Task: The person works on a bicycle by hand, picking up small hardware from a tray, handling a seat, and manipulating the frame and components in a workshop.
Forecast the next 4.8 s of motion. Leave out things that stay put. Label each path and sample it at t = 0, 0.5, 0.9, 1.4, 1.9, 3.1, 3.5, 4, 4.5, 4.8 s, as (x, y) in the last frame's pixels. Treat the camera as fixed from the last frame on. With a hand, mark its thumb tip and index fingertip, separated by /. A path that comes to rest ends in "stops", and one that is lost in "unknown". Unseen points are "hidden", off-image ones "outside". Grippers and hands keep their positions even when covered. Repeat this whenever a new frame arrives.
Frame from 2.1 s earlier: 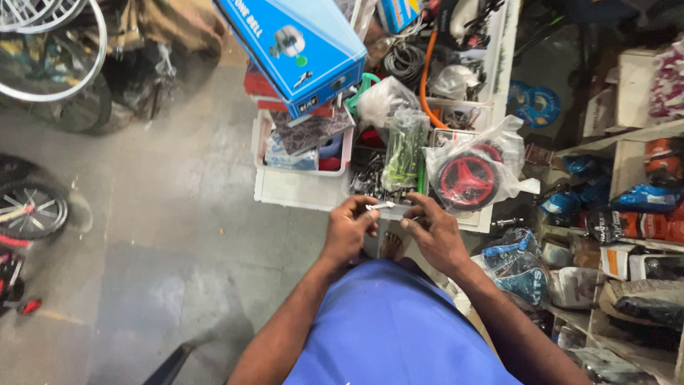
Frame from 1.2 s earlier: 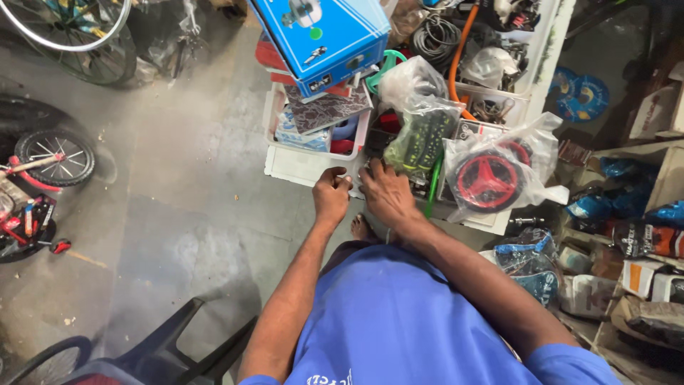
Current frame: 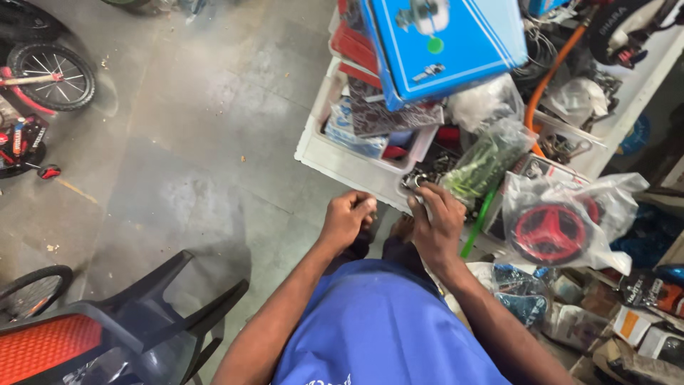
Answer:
small silver bolt: (369, 204) (204, 140) (83, 18) outside outside outside outside outside outside outside
small metal nut: (414, 183) (324, 27) outside outside outside outside outside hidden hidden hidden
left hand: (374, 203)/(375, 203) (204, 141)/(218, 142) outside/(70, 11) outside outside unknown
right hand: (411, 200)/(418, 190) (215, 151)/(202, 113) (112, 41)/(115, 26) outside outside outside outside outside outside outside

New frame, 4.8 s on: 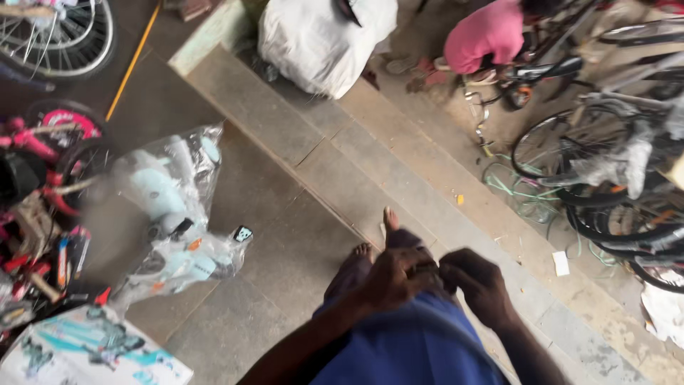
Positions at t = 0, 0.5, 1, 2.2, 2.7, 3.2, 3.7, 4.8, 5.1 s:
small silver bolt: (417, 273) (395, 136) (406, 35) hidden outside outside outside outside hidden
left hand: (433, 279)/(430, 267) (399, 131)/(392, 141) (406, 31)/(398, 37) outside outside outside outside outside outside
right hand: (448, 267)/(443, 267) (404, 123)/(398, 130) (416, 44)/(408, 37) outside outside outside outside outside outside

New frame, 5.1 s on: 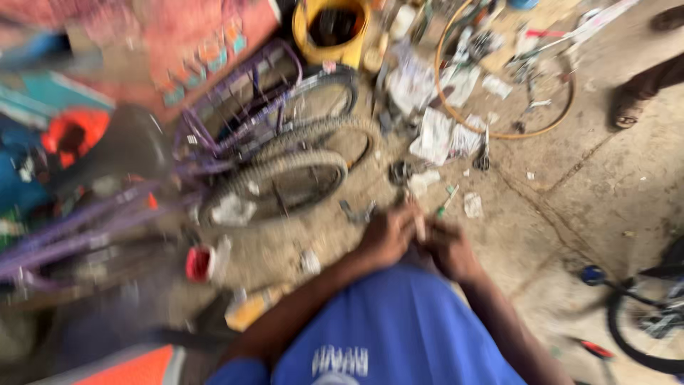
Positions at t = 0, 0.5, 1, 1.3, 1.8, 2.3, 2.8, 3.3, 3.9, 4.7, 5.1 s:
small silver bolt: hidden hidden hidden hidden hidden (265, 20) (266, 49) hidden hidden hidden hidden
small metal nut: hidden (474, 73) outside outside hidden hidden hidden hidden hidden hidden hidden
purple bicycle with black saddle and rear rack: (134, 192) (134, 192) (166, 156) (171, 154) (181, 144) (171, 133) (171, 133) (153, 147) (170, 159) (163, 160) (160, 161)
left hand: (421, 223)/(422, 213) (302, 69)/(305, 78) (289, 57)/(282, 64) (291, 60)/(289, 65) (289, 45)/(286, 57) (261, 9)/(260, 18) (264, 48)/(265, 54) (182, 169)/(186, 180) (182, 172)/(188, 180) (180, 172)/(185, 180) (174, 171)/(178, 180)
right hand: (417, 249)/(412, 249) (485, 74)/(476, 77) outside outside outside (272, 17)/(273, 29) (264, 39)/(267, 51) (229, 62)/(224, 63) (175, 87)/(179, 93) (164, 84)/(168, 91) (168, 73)/(172, 81)

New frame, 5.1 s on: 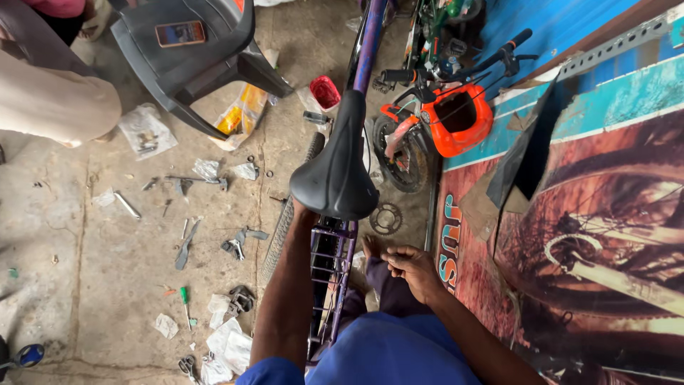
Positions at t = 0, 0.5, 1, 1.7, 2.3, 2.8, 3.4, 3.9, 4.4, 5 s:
purple bicycle with black saddle and rear rack: (342, 176) (347, 178) (351, 179) (349, 173) (351, 171) (353, 171) (354, 167) (355, 171) (352, 165) (348, 161)
left hand: (323, 178)/(320, 172) (327, 179)/(325, 173) (332, 188)/(331, 180) (332, 189)/(331, 182) (333, 186)/(332, 178) (335, 185)/(335, 177) (336, 181)/(335, 172) (338, 181)/(337, 172) (337, 174)/(335, 166) (332, 172)/(329, 165)
right hand: (392, 258)/(388, 252) (383, 213)/(379, 208) (376, 191)/(366, 187) (364, 182)/(354, 182) (357, 193)/(353, 190) (351, 181)/(341, 178) (347, 181)/(344, 174) (342, 182)/(341, 170) (355, 184)/(346, 174) (329, 183)/(321, 167)

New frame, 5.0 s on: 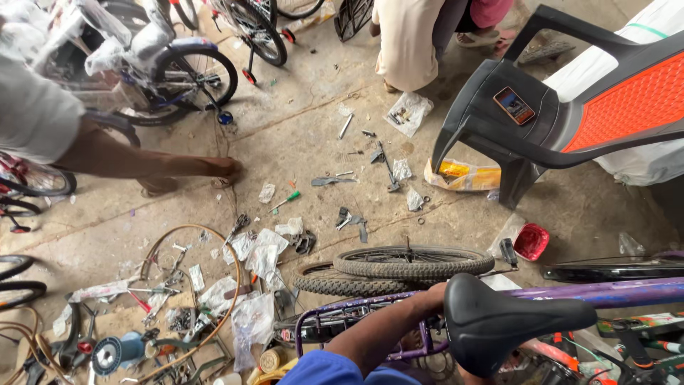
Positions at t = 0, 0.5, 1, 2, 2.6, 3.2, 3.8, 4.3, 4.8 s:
purple bicycle with black saddle and rear rack: (502, 315) (508, 313) (511, 314) (503, 319) (488, 324) (494, 325) (501, 322) (489, 316) (455, 296)
left hand: (480, 300)/(484, 293) (479, 304)/(485, 297) (485, 303)/(490, 296) (473, 309)/(480, 303) (462, 305)/(470, 300) (471, 304)/(479, 297) (426, 286)/(427, 278) (322, 299)/(319, 285) (331, 312)/(327, 317)
right hand: (473, 306)/(481, 290) (476, 312)/(486, 296) (479, 320)/(489, 304) (473, 341)/(481, 323) (472, 337)/(468, 324) (470, 326)/(468, 319) (472, 339)/(470, 337) (457, 331)/(455, 332) (448, 319)/(439, 327)

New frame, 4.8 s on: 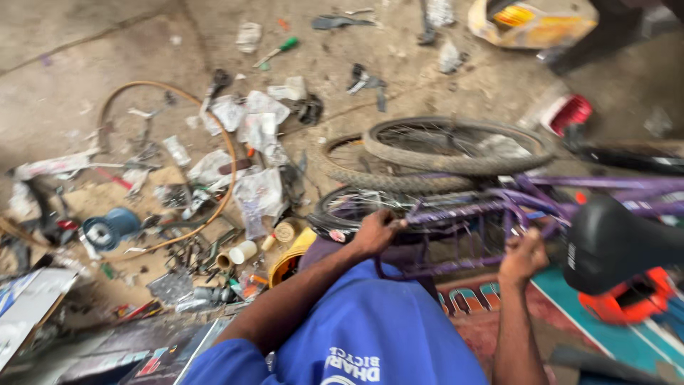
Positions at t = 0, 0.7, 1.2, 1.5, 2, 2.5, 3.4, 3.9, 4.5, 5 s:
purple bicycle with black saddle and rear rack: (566, 214) (566, 242) (505, 231) (466, 200) hidden hidden hidden hidden hidden hidden
long silver wrench: hidden hidden hidden hidden hidden hidden (19, 189) (98, 161) (7, 199) outside
left hand: (403, 222)/(393, 224) (398, 229)/(397, 224) (295, 218)/(297, 215) (258, 202)/(254, 204) (213, 208)/(215, 207) (156, 125)/(164, 125) (74, 160)/(81, 161) unknown
right hand: (535, 229)/(519, 234) (449, 225)/(450, 222) (383, 201)/(390, 197) (388, 193)/(396, 190) (370, 188)/(378, 188) (286, 97)/(299, 94) (24, 106)/(28, 100) (97, 146)/(95, 141) (36, 141)/(42, 140) outside

